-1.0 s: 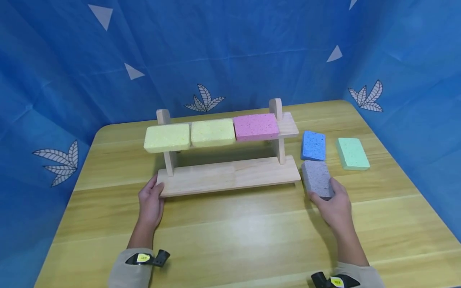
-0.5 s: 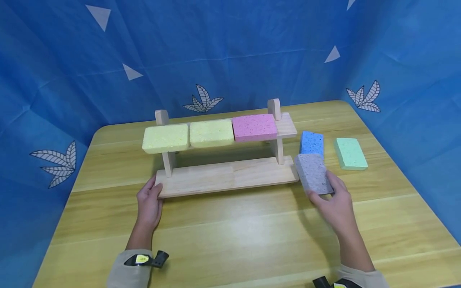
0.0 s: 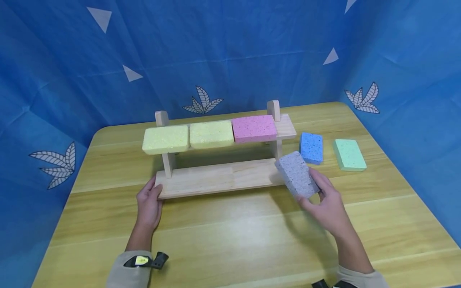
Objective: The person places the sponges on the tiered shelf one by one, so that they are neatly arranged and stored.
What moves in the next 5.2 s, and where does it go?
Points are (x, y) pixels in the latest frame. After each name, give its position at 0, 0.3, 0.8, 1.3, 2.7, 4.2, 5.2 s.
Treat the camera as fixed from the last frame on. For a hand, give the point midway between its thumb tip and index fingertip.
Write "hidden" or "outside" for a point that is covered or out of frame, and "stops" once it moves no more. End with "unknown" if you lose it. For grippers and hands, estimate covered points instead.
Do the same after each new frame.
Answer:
gray sponge: (297, 175) (279, 180) (254, 183) (232, 185) (179, 187) stops
right hand: (303, 182) (288, 185) (264, 185) (241, 184) (189, 184) (223, 172) (263, 165)

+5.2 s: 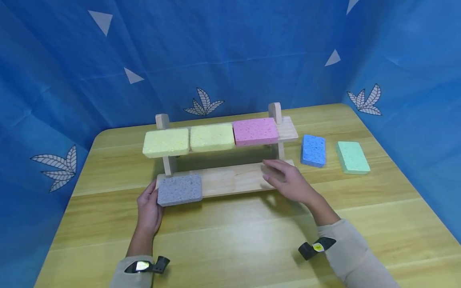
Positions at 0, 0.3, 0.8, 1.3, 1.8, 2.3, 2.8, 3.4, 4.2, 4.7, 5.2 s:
green sponge: (353, 158) (353, 158) (353, 158) (353, 158) (353, 158) (351, 157) (351, 157) (349, 158) (341, 163) (322, 169) (308, 171)
right hand: (264, 168) (274, 167) (297, 161) (331, 154) (354, 155) (358, 159) (357, 163) (357, 164) (351, 168) (334, 174) (321, 175)

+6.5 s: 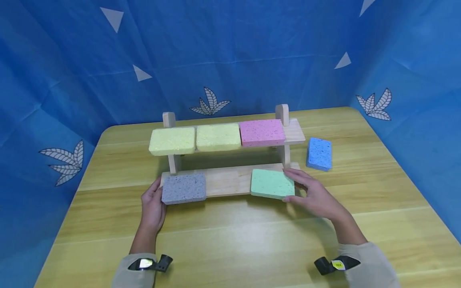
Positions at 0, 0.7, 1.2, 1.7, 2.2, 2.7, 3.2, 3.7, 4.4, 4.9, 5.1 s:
green sponge: (272, 184) (250, 180) (233, 181) (227, 181) stops
right hand: (283, 184) (262, 178) (245, 179) (238, 180) (238, 179) (251, 175) (272, 170) (293, 165) (325, 153) (321, 154) (321, 155)

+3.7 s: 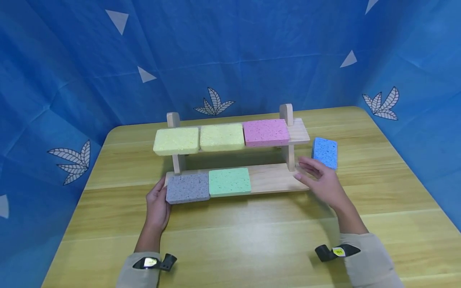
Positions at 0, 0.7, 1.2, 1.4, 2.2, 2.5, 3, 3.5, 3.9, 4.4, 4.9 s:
blue sponge: (325, 154) (325, 154) (326, 153) (325, 153) (326, 154) (328, 157) (329, 166) (325, 178) (309, 181) (298, 185) (276, 183)
right hand: (298, 166) (330, 153) (326, 154) (326, 155) (328, 156) (332, 158) (335, 168) (332, 179) (318, 183) (305, 185) (284, 184)

